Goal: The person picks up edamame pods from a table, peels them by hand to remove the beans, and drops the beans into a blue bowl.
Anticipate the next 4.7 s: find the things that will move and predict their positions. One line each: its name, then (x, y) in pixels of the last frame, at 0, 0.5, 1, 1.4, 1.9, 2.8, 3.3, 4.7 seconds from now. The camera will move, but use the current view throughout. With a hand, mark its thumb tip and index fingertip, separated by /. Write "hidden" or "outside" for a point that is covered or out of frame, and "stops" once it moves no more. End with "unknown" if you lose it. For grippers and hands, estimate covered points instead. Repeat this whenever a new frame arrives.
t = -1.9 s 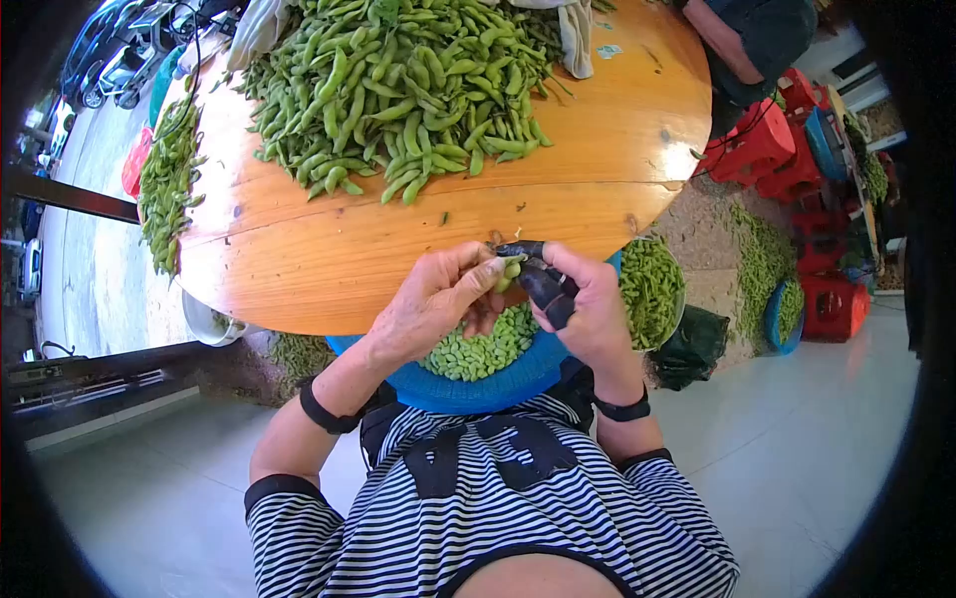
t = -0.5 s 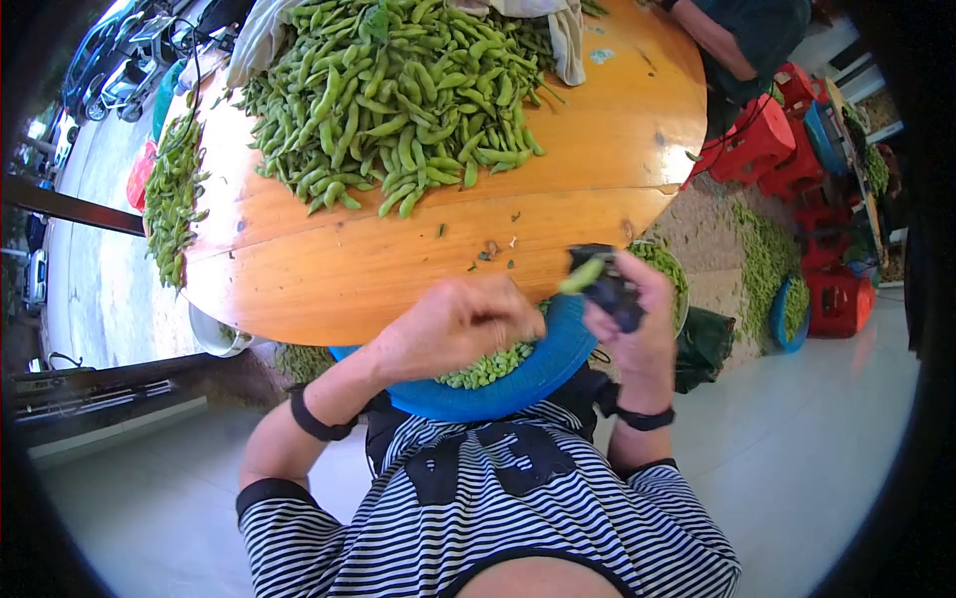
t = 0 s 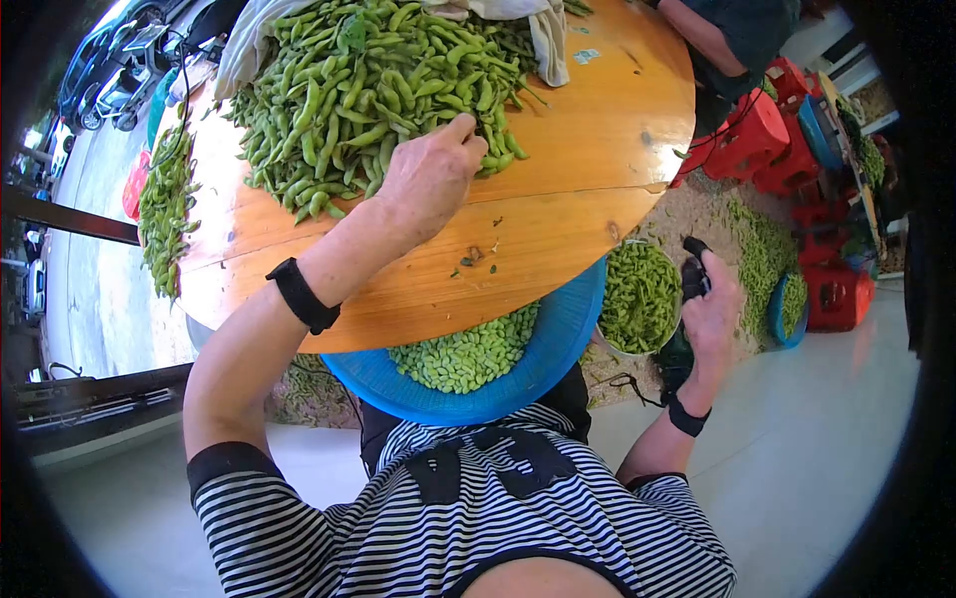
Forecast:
green edamame pod: hidden (498, 266) (492, 295) (489, 315) (484, 298) (469, 277) (479, 278) (494, 286)
left hand: (470, 166)/(470, 158) (491, 277)/(485, 274) (483, 300)/(475, 296) (477, 315)/(477, 306) (494, 310)/(489, 311) (476, 279)/(477, 272) (475, 276)/(486, 275) (482, 276)/(492, 290)
right hand: (697, 275)/(698, 243) (521, 294)/(508, 263) (527, 293)/(502, 298) (518, 318)/(503, 315) (512, 313)/(509, 294) (507, 310)/(501, 280) (516, 320)/(511, 304) (518, 331)/(507, 292)

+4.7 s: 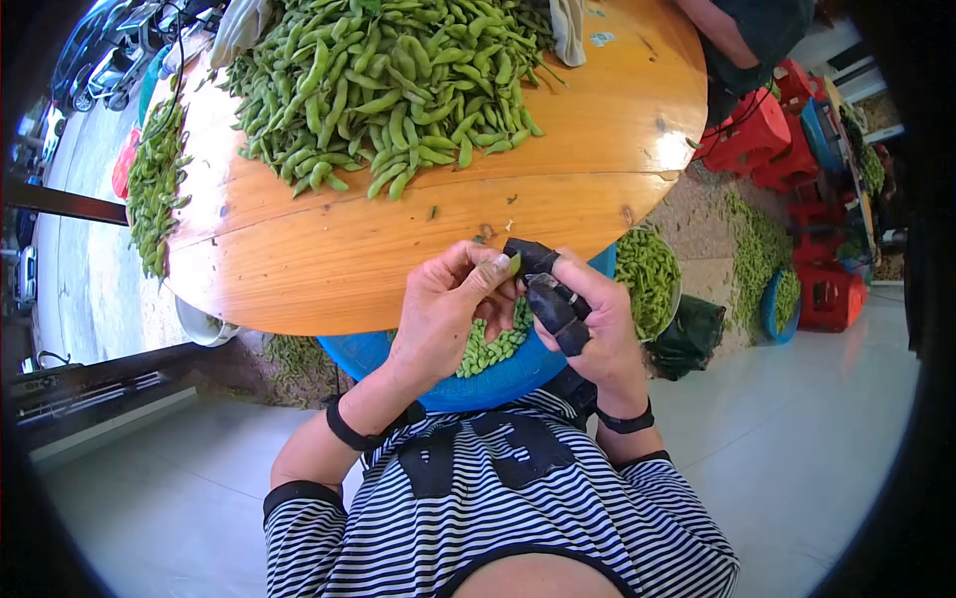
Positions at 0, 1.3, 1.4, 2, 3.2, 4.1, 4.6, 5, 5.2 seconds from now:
green edamame pod: (512, 266) (510, 280) (511, 284) (506, 295) (495, 270) hidden hidden hidden hidden
green edamame pod: hidden hidden hidden hidden hidden hidden (529, 225) (511, 255) (516, 264)
left hand: (501, 255)/(509, 270) (499, 250)/(511, 275) (502, 257)/(511, 282) (502, 296)/(505, 283) (497, 284)/(513, 275) (498, 152)/(501, 142) (519, 226)/(517, 235) (498, 260)/(492, 261) (509, 270)/(504, 276)
right hand: (536, 315)/(524, 273) (525, 288)/(518, 247) (525, 294)/(515, 247) (520, 292)/(515, 270) (518, 277)/(524, 263) (698, 275)/(695, 241) (565, 265)/(549, 248) (533, 282)/(519, 267) (535, 286)/(525, 269)

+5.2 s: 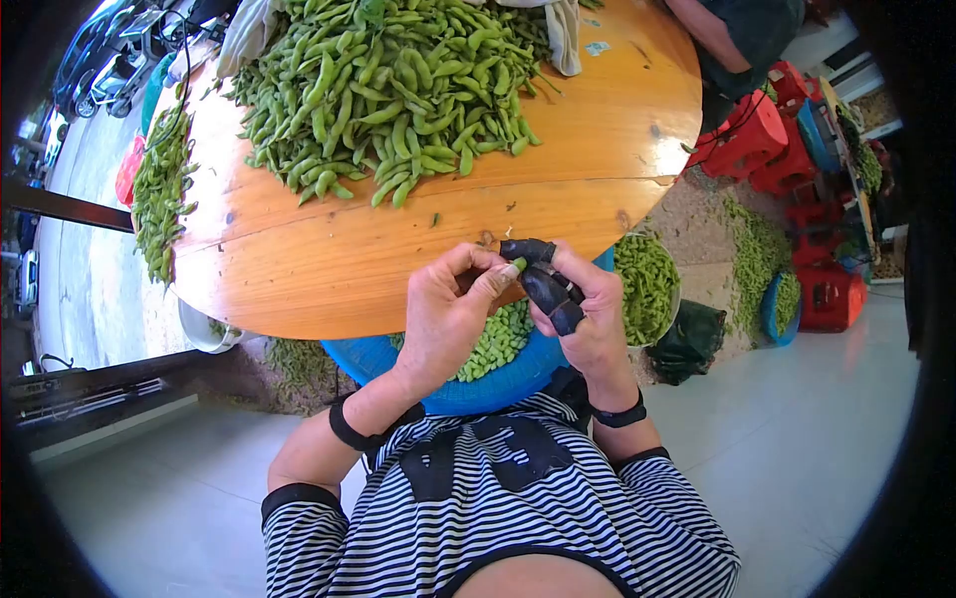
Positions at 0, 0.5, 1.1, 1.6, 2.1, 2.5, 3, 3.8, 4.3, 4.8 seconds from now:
green edamame pod: (515, 268) (518, 279) (508, 312) hidden hidden hidden hidden hidden hidden hidden
green edamame pod: (518, 147) (518, 147) (518, 147) (529, 178) (540, 216) (497, 260) (504, 272) (492, 287) hidden hidden
left hand: (509, 274)/(504, 280) (510, 278)/(502, 289) (494, 314)/(496, 317) (524, 155)/(525, 142) (529, 229)/(533, 214) (485, 270)/(471, 242) (496, 278)/(487, 253) (487, 285)/(480, 304) (474, 360)/(466, 359) (515, 341)/(524, 327)
right hand: (534, 289)/(524, 273) (535, 305)/(524, 278) (523, 317)/(529, 288) (700, 268)/(704, 252) (584, 261)/(565, 245) (527, 269)/(499, 266) (521, 301)/(511, 286) (515, 311)/(513, 285) (551, 328)/(543, 302) (551, 307)/(555, 287)

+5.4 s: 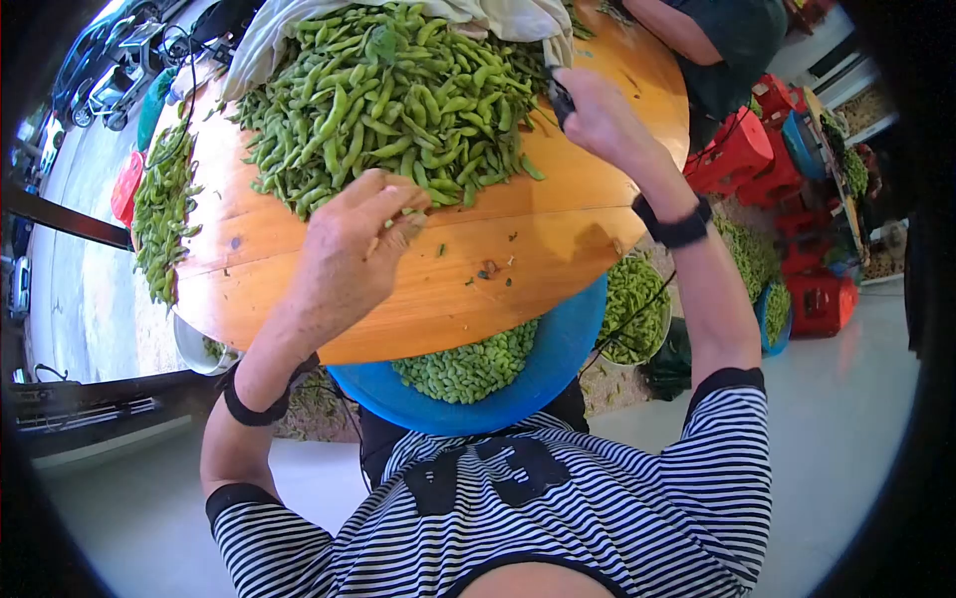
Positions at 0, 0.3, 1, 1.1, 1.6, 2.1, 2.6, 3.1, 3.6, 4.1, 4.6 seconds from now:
large pile of edamame pods: (388, 111) (390, 120) (381, 127) (381, 132) stops
left hand: (412, 223)/(415, 205) (288, 170)/(294, 152) (349, 216)/(339, 154) (359, 235)/(352, 170) (305, 219)/(284, 171) (345, 269)/(326, 211) (328, 315)/(313, 283) (327, 316)/(320, 292) (332, 312)/(331, 300) stops
right hand: (573, 107)/(555, 76) (546, 90)/(533, 60) (514, 173)/(509, 154) (504, 190)/(494, 166) (550, 186)/(544, 170) (526, 162)/(518, 143) (564, 190)/(559, 174) (576, 80)/(586, 79) (562, 74)/(570, 73) (554, 52)/(560, 51) (539, 76)/(540, 83)

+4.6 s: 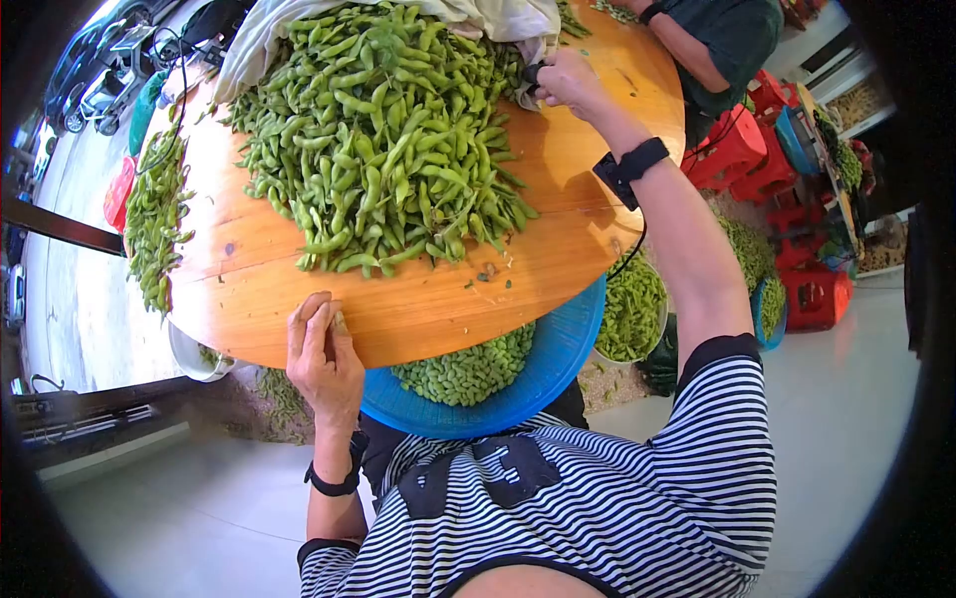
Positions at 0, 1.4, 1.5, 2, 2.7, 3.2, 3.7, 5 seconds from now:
green edamame pod: hidden (470, 331) (471, 329) (470, 307) (492, 329) (509, 323) (508, 342) (487, 324)
left hand: (334, 318)/(333, 305) (449, 334)/(446, 292) (457, 340)/(453, 298) (470, 332)/(459, 302) (478, 328)/(488, 321) (499, 333)/(505, 324) (491, 344)/(498, 345) (473, 330)/(473, 332)
right hand: (535, 75)/(536, 82) (508, 338)/(489, 322) (508, 338)/(490, 320) (506, 325)/(501, 285) (509, 336)/(506, 300) (540, 353)/(526, 334) (536, 353)/(527, 332) (515, 345)/(503, 321)

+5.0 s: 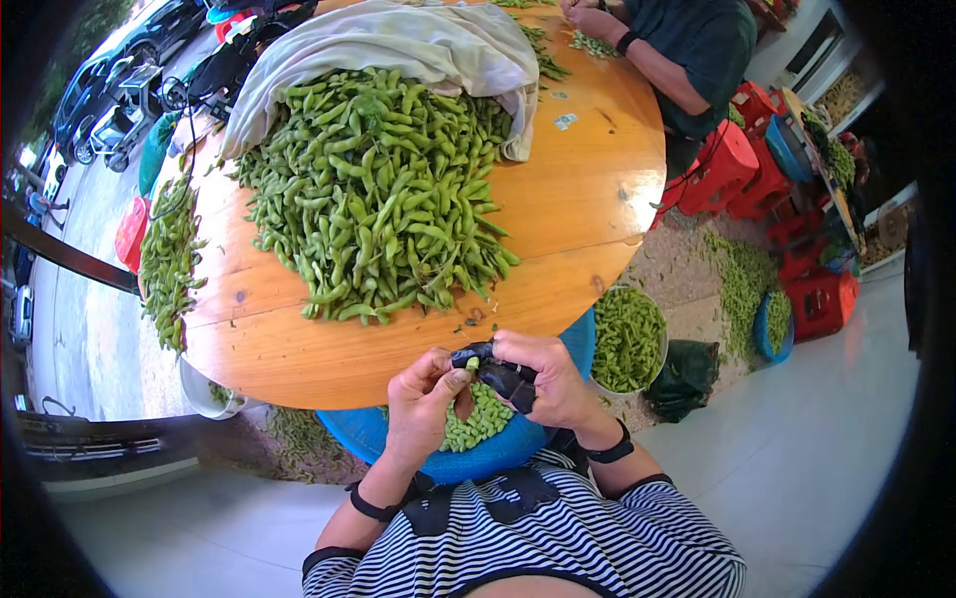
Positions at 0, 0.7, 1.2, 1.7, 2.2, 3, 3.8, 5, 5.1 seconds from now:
green edamame pod: (472, 365) (491, 374) (491, 383) (483, 371) (475, 368) (496, 362) (492, 370) (641, 321) hidden
left hand: (461, 370)/(461, 372) (483, 374)/(476, 362) (493, 389)/(487, 380) (471, 371)/(485, 363) (468, 370)/(483, 356) (481, 366)/(494, 365) (487, 370)/(486, 387) (519, 429)/(534, 420) (504, 365)/(516, 357)
right hand: (498, 383)/(484, 362) (510, 396)/(504, 376) (509, 401)/(507, 386) (507, 393)/(505, 374) (485, 399)/(495, 379) (522, 365)/(506, 367) (511, 377)/(508, 353) (653, 334)/(653, 315) (672, 341)/(670, 321)

